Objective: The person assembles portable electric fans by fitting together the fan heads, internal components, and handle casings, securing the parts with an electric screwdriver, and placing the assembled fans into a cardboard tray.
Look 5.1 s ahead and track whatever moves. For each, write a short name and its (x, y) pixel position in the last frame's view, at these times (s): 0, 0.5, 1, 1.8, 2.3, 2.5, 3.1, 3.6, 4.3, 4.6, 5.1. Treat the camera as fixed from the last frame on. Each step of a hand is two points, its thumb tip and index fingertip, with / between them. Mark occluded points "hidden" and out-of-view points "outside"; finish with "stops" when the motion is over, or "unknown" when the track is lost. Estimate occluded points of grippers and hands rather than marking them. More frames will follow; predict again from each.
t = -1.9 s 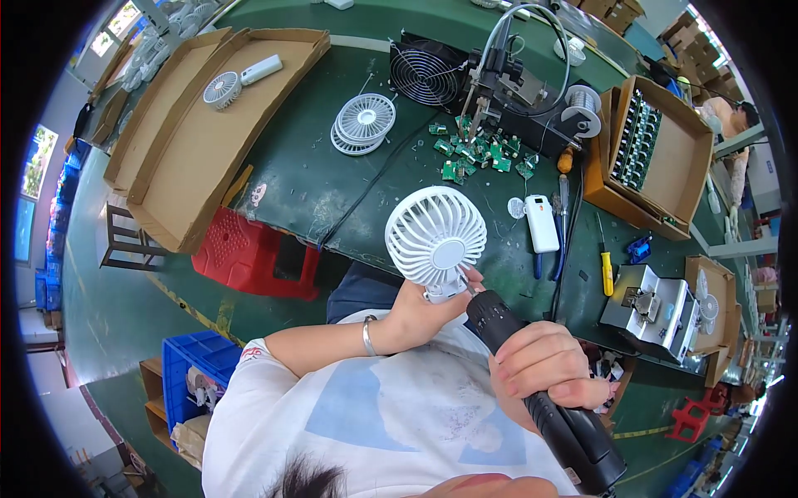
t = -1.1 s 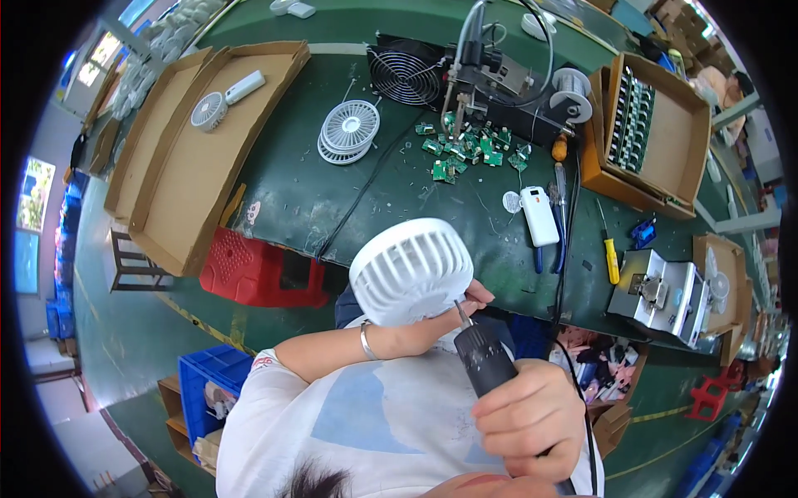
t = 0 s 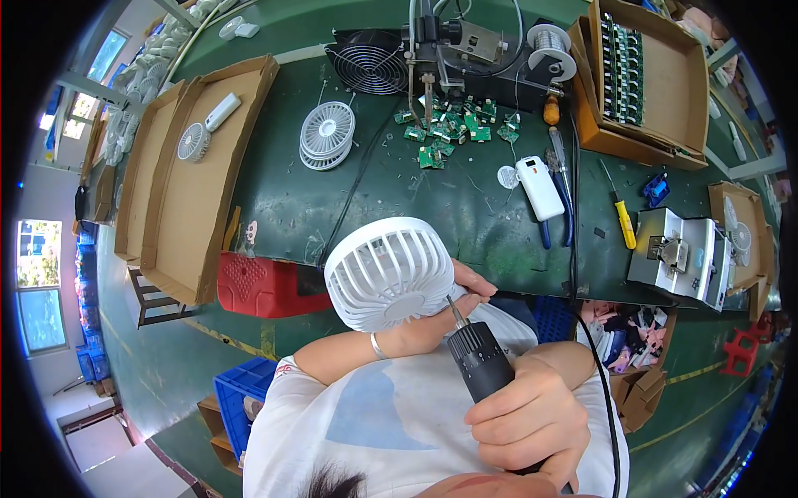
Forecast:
white handheld fan: (390, 281) (395, 285) (398, 288) (412, 247) (468, 254) (460, 252) (444, 242) (430, 260) (407, 256) (352, 246) (229, 84)
black electric screwdriver: (505, 408) (507, 411) (511, 414) (634, 315) (731, 273) (729, 244) (568, 389) (534, 399) (525, 408) (602, 312) (587, 310)
left hand: (474, 301)/(475, 281) (473, 305)/(480, 286) (474, 307)/(483, 287) (424, 296)/(441, 265) (488, 296)/(490, 280) (483, 287)/(483, 271) (482, 277)/(483, 262) (478, 299)/(484, 282) (462, 284)/(458, 268) (323, 265)/(382, 255) (253, 68)/(264, 77)
right hand: (512, 477)/(519, 464) (515, 479)/(522, 467) (513, 476)/(521, 464) (659, 385)/(635, 258) (764, 314)/(739, 246) (765, 268)/(730, 219) (545, 407)/(571, 402) (523, 434)/(536, 432) (518, 448)/(530, 440) (621, 374)/(600, 268) (605, 358)/(576, 271)

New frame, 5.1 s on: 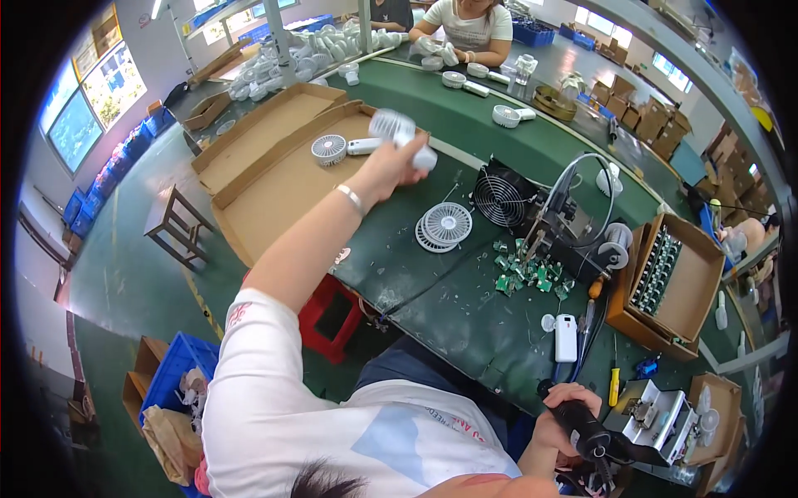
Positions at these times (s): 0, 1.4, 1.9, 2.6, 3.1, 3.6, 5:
white handheld fan: (401, 137) (270, 123) stops
black electric screwdriver: (575, 418) (580, 398) (594, 407) (581, 406) (570, 414) (575, 408) (604, 418)
white handheld fan: (344, 148) (425, 205) (500, 289) (499, 284) (506, 315) (478, 297) (513, 319)
round white fan grille with orange ring: hidden (430, 180) (505, 269) (515, 277) (484, 288) (467, 263) (524, 300)
left hand: (424, 140)/(422, 150) (427, 239)/(426, 215) (490, 322)/(492, 301) (491, 328)/(483, 295) (487, 348)/(509, 324) (450, 310)/(482, 304) (496, 350)/(503, 322)
right hand: (579, 452)/(574, 393) (593, 416)/(573, 373) (611, 439)/(588, 383) (577, 435)/(572, 389) (550, 405)/(562, 392) (564, 453)/(569, 387) (597, 408)/(604, 402)

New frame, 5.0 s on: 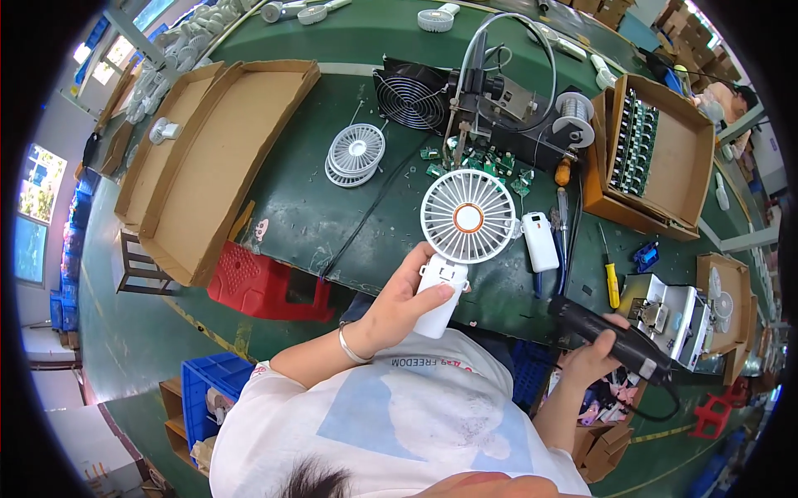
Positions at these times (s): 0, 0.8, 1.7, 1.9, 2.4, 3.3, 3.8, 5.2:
black electric screwdriver: (607, 337) (600, 296) (600, 296) (600, 296) (600, 296) (600, 296) (600, 296) (598, 321)
white handheld fan: (456, 248) (474, 296) (415, 273) (405, 270) (416, 296) (428, 278) (459, 285) (466, 292)
round white fan grille with orange ring: (468, 218) (506, 279) (436, 303) (522, 265) (562, 253) stops
white fan propeller: hidden hidden hidden (435, 287) (454, 297) (551, 206) (544, 192) (544, 192)
left hand: (450, 287)/(453, 248) (459, 319)/(464, 295) (394, 283)/(450, 272) (403, 284)/(439, 256) (437, 325)/(458, 256) (448, 307)/(473, 286) (468, 288)/(496, 319) (465, 321)/(479, 294)
right hand: (596, 325)/(604, 312) (492, 309)/(519, 260) (425, 319)/(438, 274) (503, 270)/(533, 232) (449, 320)/(481, 266) (566, 267)/(554, 234) (612, 341)/(585, 321) (627, 338)/(565, 307)

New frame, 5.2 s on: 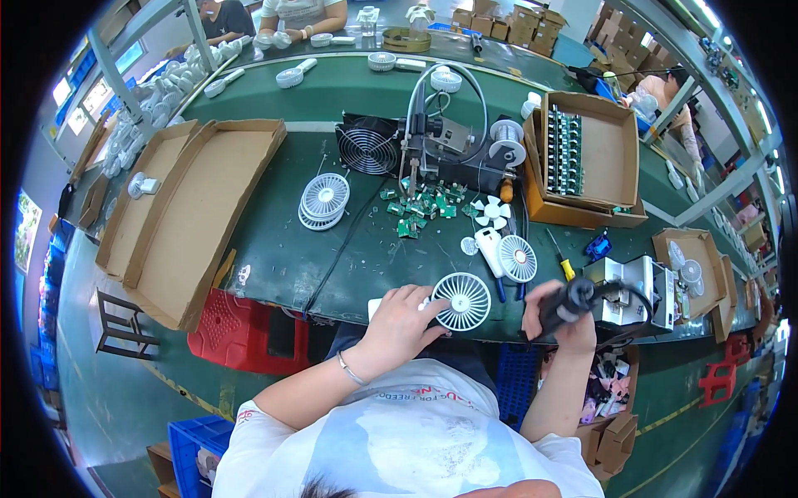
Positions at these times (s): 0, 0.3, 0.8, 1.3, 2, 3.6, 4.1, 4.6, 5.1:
black electric screwdriver: (564, 306) (594, 291) (537, 313) (544, 309) (537, 306) (578, 295) (580, 323) (535, 347) (520, 351)
white handheld fan: (436, 304) (435, 302) (440, 304) (455, 304) (457, 303) (455, 298) (464, 302) stops
left hand: (441, 333)/(448, 305) (443, 333)/(449, 300) (446, 332)/(457, 300) (458, 333)/(471, 300) (469, 340)/(474, 299) (463, 264)/(466, 285) (481, 305)/(477, 297) (470, 302)/(469, 289) (470, 303)/(468, 293)
right hand: (589, 301)/(527, 295) (639, 305)/(572, 258) (596, 348)/(525, 271) (593, 347)/(543, 273) (577, 340)/(525, 289) (651, 322)/(593, 246) (636, 363)/(594, 289) (527, 372)/(554, 327) (493, 356)/(521, 333)

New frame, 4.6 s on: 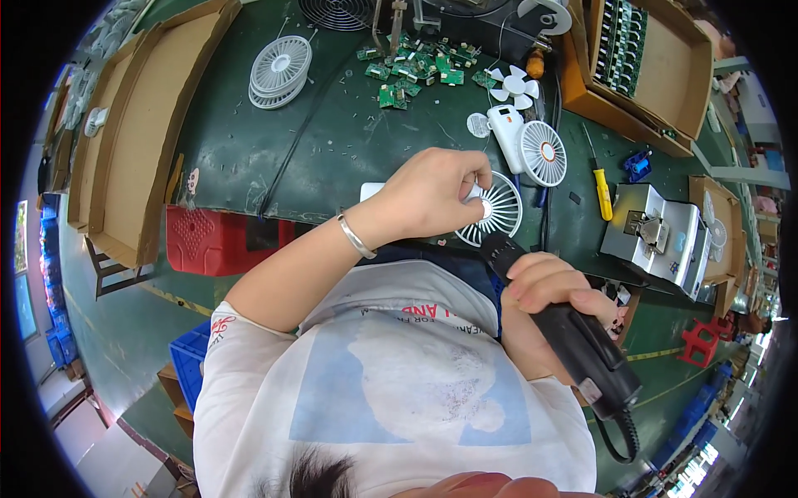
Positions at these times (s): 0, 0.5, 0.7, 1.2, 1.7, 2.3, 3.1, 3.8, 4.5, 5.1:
black electric screwdriver: (561, 324) (538, 314) (526, 306) (573, 311) (617, 306) (613, 344) (609, 327) (616, 336) (573, 305) (561, 296)
white handheld fan: (461, 205) (462, 206) (463, 204) (463, 208) (460, 208) (443, 206) (443, 206) (443, 206) (461, 209) (461, 209)
left hand: (476, 206)/(476, 188) (475, 208)/(474, 192) (477, 208)/(475, 191) (485, 212)/(488, 200) (480, 215)/(485, 207) (460, 196)/(501, 209) (467, 212)/(497, 208) (485, 239)/(491, 229) (471, 217)/(488, 214) (471, 221)/(489, 215)
right hand: (541, 350)/(593, 297) (498, 301)/(544, 286) (485, 289)/(531, 282) (581, 348)/(598, 283) (647, 376)/(640, 262) (635, 428)/(632, 310) (655, 417)/(662, 311) (663, 416)/(667, 326) (605, 392)/(586, 271) (578, 386)/(550, 265)

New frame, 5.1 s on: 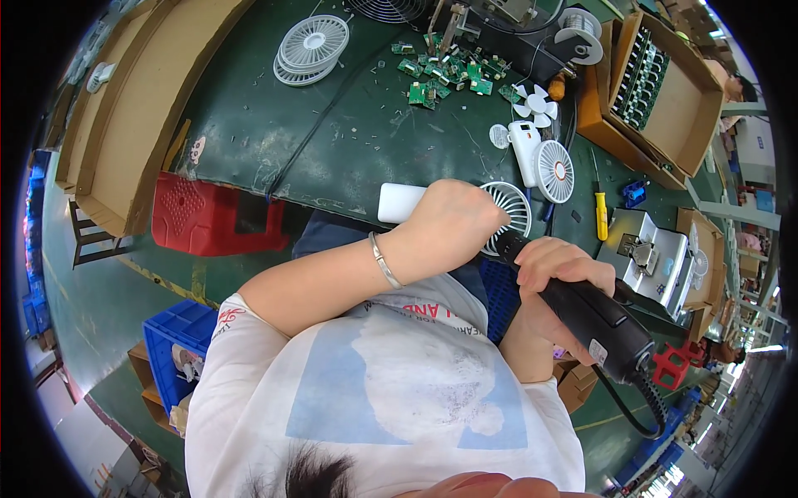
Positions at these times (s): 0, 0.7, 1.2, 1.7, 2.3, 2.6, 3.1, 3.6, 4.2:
black electric screwdriver: (574, 303) (600, 339) (603, 337) (615, 344) (613, 339) (631, 284) (602, 211) (590, 201) (624, 246)
left hand: (481, 226)/(497, 222) (495, 173)/(516, 187) (494, 167)/(528, 187) (520, 223)/(512, 242) (515, 216)/(516, 232) (465, 246)/(491, 216) (460, 235)/(489, 214) (457, 234)/(485, 210) (424, 247)/(468, 187)
right hand: (583, 384)/(566, 274) (628, 422)/(644, 331) (623, 416)/(642, 327) (644, 413)/(659, 343) (644, 417)/(656, 335) (665, 371)/(654, 241) (665, 273)/(589, 160) (656, 267)/(564, 172) (624, 234)/(649, 230)

